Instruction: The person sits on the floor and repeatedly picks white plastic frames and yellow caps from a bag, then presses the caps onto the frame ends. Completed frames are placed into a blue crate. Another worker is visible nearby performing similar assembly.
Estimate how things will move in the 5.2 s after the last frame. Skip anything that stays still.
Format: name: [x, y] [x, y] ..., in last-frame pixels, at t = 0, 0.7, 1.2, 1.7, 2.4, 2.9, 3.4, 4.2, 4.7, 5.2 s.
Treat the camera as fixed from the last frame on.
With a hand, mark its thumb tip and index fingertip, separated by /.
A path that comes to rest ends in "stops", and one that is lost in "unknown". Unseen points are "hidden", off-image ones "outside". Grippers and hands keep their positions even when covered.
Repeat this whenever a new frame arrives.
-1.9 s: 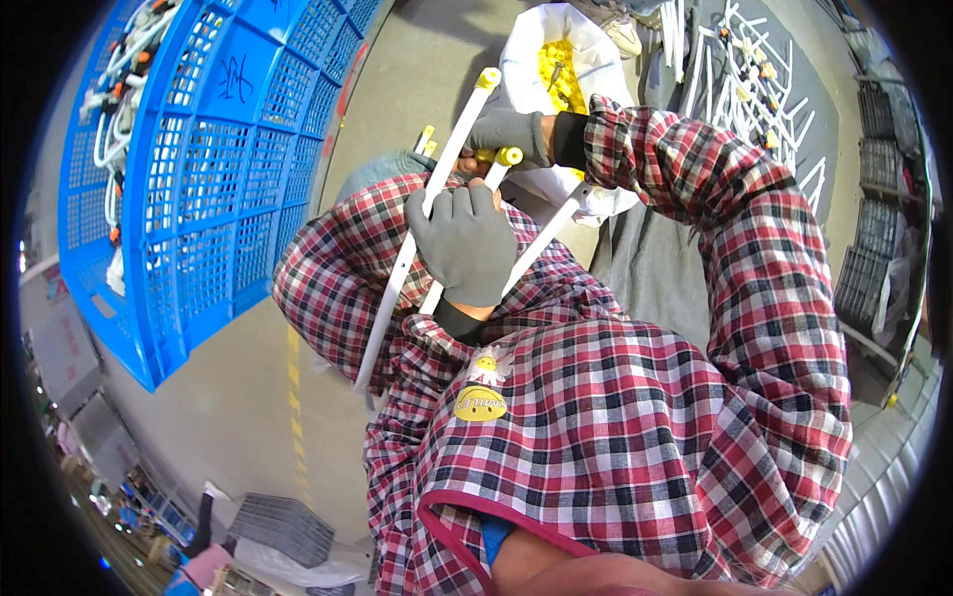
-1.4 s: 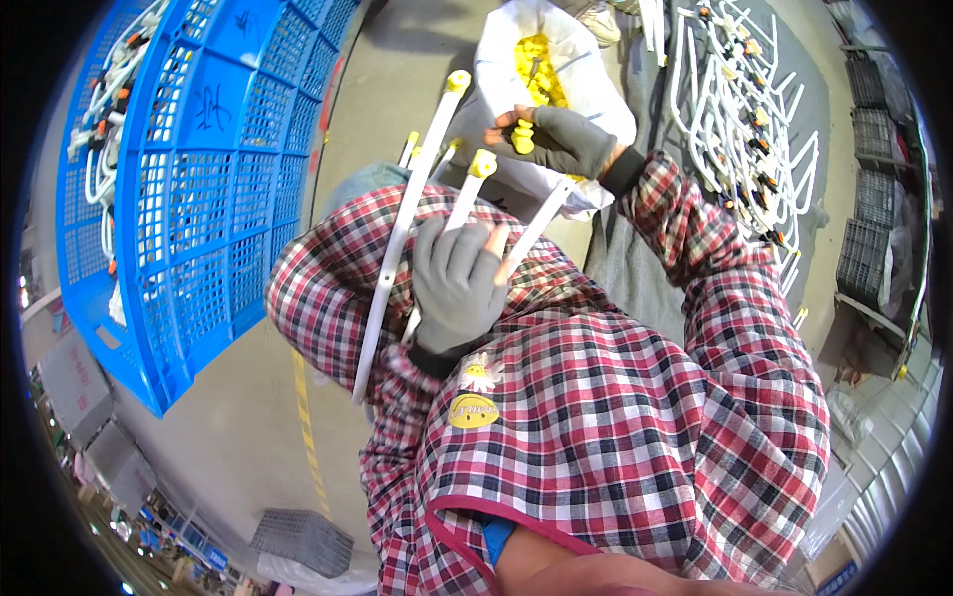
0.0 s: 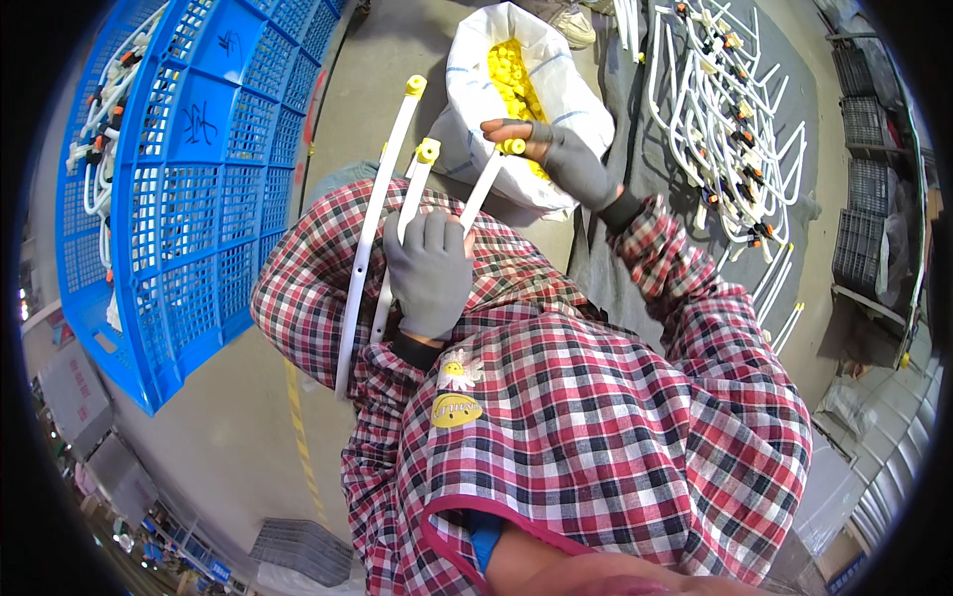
bunch of white U-shaped frames: [402, 231] [416, 231] [421, 229] [424, 223] [406, 214] [401, 221] [397, 220] [396, 210] [389, 213] [387, 206]
white bag of yellow caps: [521, 101] [521, 101] [535, 98] [551, 109] [534, 109] [523, 114] stops
yellow plastic cap: [512, 148] [513, 172] [528, 165] [532, 156] [504, 140] [501, 150] [488, 151] [482, 146] [479, 142] [478, 130]
thin black screwdriver: hidden hidden hidden [585, 136] hidden hidden hidden [501, 143] [569, 126] [597, 133]
left hand: [471, 234]/[452, 223] [478, 244]/[465, 228] [499, 238]/[483, 228] [504, 222]/[484, 220] [482, 203]/[460, 201] [480, 209]/[457, 205] [474, 209]/[453, 203] [469, 202]/[447, 194] [467, 196]/[447, 188] [459, 194]/[446, 177]
right hand: [522, 147]/[492, 141] [456, 154]/[450, 175] [559, 131]/[557, 123] [616, 147]/[611, 145] [542, 182]/[542, 180] [470, 178]/[470, 179] [524, 181]/[525, 182] [523, 165]/[520, 158] [561, 142]/[560, 134] [655, 73]/[612, 71]

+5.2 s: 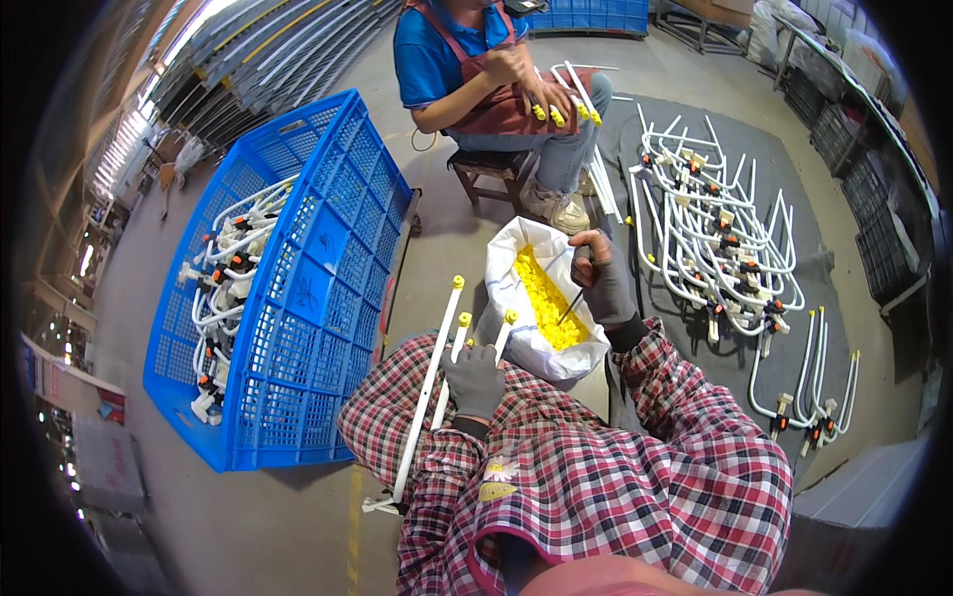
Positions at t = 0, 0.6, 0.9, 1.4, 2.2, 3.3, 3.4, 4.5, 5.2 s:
bunch of white U-shaped frames: [447, 380] [459, 392] [465, 391] [469, 393] [493, 396] [487, 395] [489, 395] [502, 398] [500, 398]
yellow plastic cap: [509, 317] [513, 312] [516, 311] [517, 314] [526, 301] [545, 315] [544, 314] [541, 316] [544, 326]
thin black screwdriver: [579, 295] [539, 294] [537, 288] [545, 303] [527, 308] [511, 318] [511, 318] [481, 324] [509, 332]
left hand: [502, 368]/[490, 356] [502, 354]/[497, 351] [504, 356]/[497, 349] [505, 359]/[498, 352] [509, 345]/[511, 334] [491, 347]/[484, 335] [491, 346]/[484, 336] [491, 330]/[482, 337] [514, 341]/[507, 347]
right hand: [600, 237]/[576, 248] [580, 222]/[563, 250] [575, 224]/[559, 250] [594, 249]/[578, 274] [568, 262]/[573, 303] [575, 247]/[578, 302] [578, 246]/[580, 301] [519, 283]/[527, 329] [559, 309]/[570, 341]

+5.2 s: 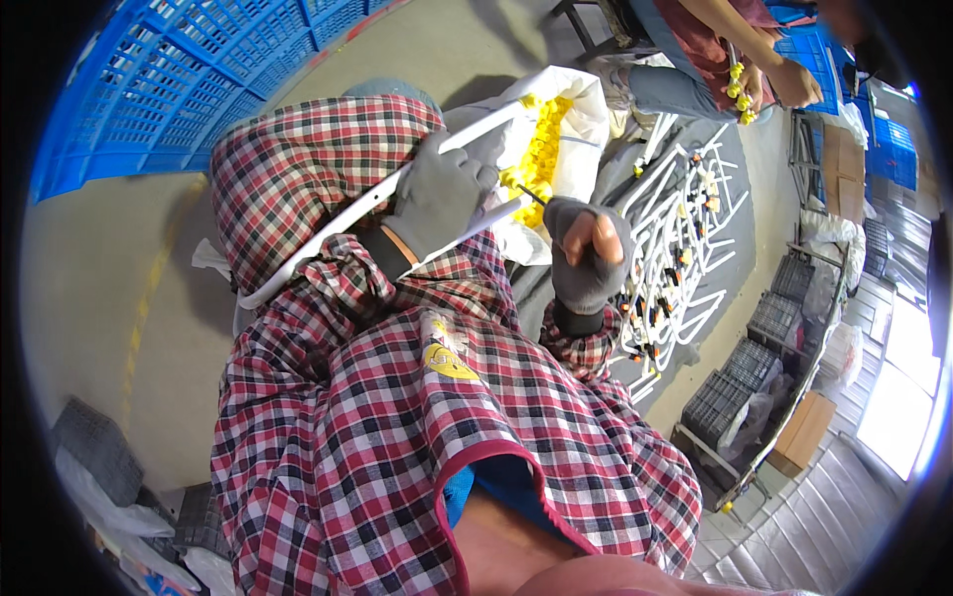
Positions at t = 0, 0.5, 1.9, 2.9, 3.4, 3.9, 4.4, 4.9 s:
bunch of white U-shaped frames: [390, 209] [413, 216] [435, 251] [348, 261] [339, 272] [272, 289] [143, 477] hidden
yellow plastic cap: [526, 200] [523, 181] [515, 199] hidden hidden hidden hidden hidden
thin black screwdriver: [542, 203] [587, 111] [558, 141] hidden hidden hidden hidden hidden
left hand: [484, 185]/[472, 185] [475, 144]/[469, 108] [482, 152]/[473, 145] [207, 315]/[197, 312] [224, 294]/[235, 275] [189, 398]/[193, 377] outside/[209, 585] unknown
right hand: [619, 241]/[578, 261] [707, 137]/[665, 161] [627, 124]/[597, 159] [572, 185]/[573, 173] [381, 262]/[372, 248] [308, 314]/[284, 311] [179, 446]/[158, 454] unknown

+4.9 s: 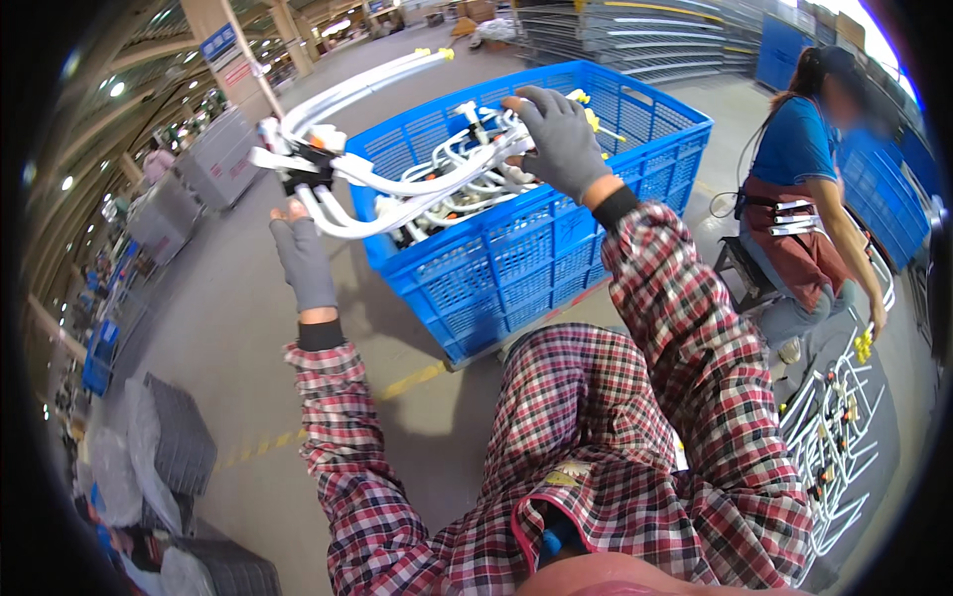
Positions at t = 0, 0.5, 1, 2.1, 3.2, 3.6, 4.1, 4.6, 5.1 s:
second bunch of white U-shaped frames: hidden hidden hidden [787, 497] [731, 499] [738, 519] outside [719, 464] [721, 503]
left hand: [298, 214]/[288, 207] [524, 320]/[526, 318] [483, 299]/[475, 305] [414, 314]/[399, 317] [446, 284]/[436, 291] [428, 288]/[420, 294] [463, 269]/[458, 278] [438, 275]/[435, 283] [405, 290]/[401, 297]
right hand: [517, 156]/[506, 113] [694, 493]/[694, 491] [741, 505]/[748, 504] [755, 495]/[767, 494] [694, 475]/[706, 480] [726, 498]/[722, 499] outside [701, 462]/[702, 472] [704, 521]/[721, 517]

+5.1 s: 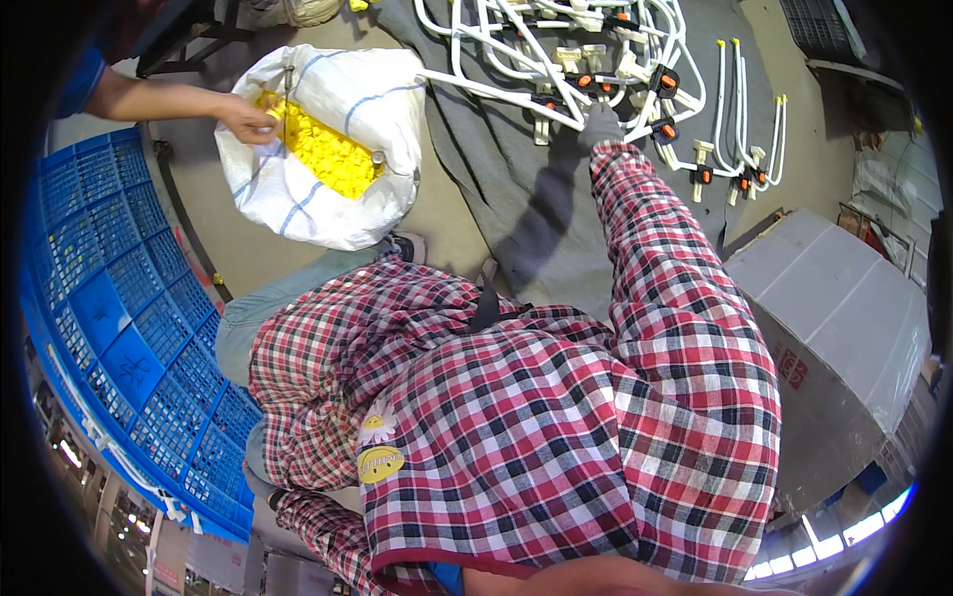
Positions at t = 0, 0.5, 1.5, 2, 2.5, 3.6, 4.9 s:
second bunch of white U-shaped frames: [573, 92] [568, 129] [602, 119] [365, 147] [174, 160] [132, 340] [286, 368]
left hand: [242, 456]/[248, 448] [231, 449]/[236, 441] [195, 363]/[191, 354] [259, 413]/[231, 413] [188, 365]/[181, 362] [234, 398]/[199, 414] [330, 423]/[273, 414]
right hand: [581, 126]/[592, 101] [561, 175]/[578, 150] [719, 114]/[697, 89] unknown

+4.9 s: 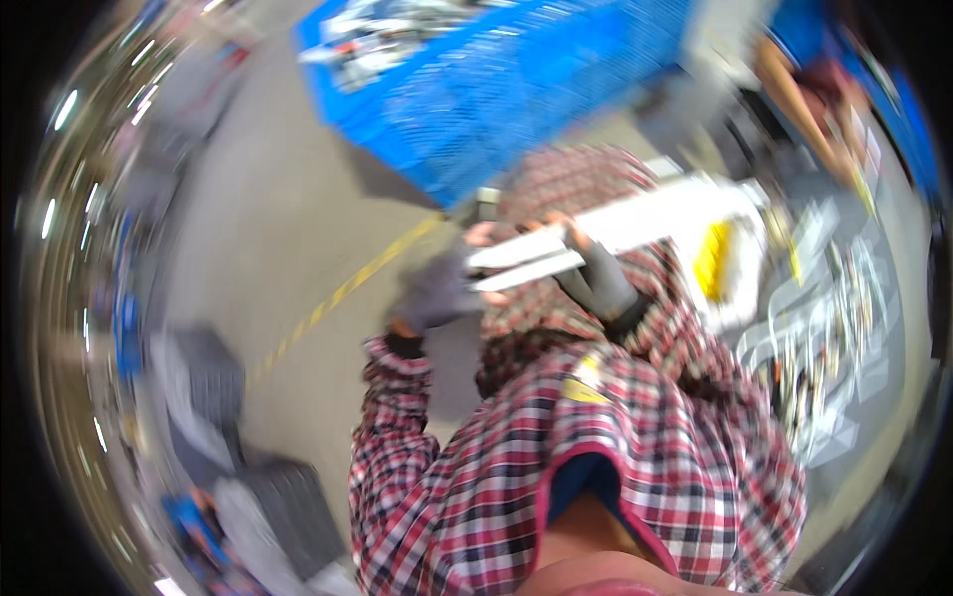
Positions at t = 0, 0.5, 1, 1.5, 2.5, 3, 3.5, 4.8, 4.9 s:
second bunch of white U-shaped frames: [573, 241] [609, 228] [552, 244] [568, 255] [626, 274] [632, 290] [624, 280] stops
another yellow plastic cap: hidden hidden hidden hidden hidden hidden [722, 283] [714, 197] [709, 200]
left hand: [504, 297]/[487, 231] [567, 214]/[570, 192] [547, 187]/[537, 172] [571, 245]/[567, 225] [621, 216]/[622, 193] [620, 234]/[620, 210] [619, 226]/[622, 201] [655, 228]/[655, 199] [653, 227]/[651, 203]
right hand: [575, 233]/[543, 221] [653, 225]/[637, 223] [618, 245]/[621, 221] [642, 237]/[664, 213] [735, 258]/[733, 251] [678, 290]/[685, 279] [719, 282]/[723, 273] [703, 193]/[700, 182] [700, 197]/[698, 186]

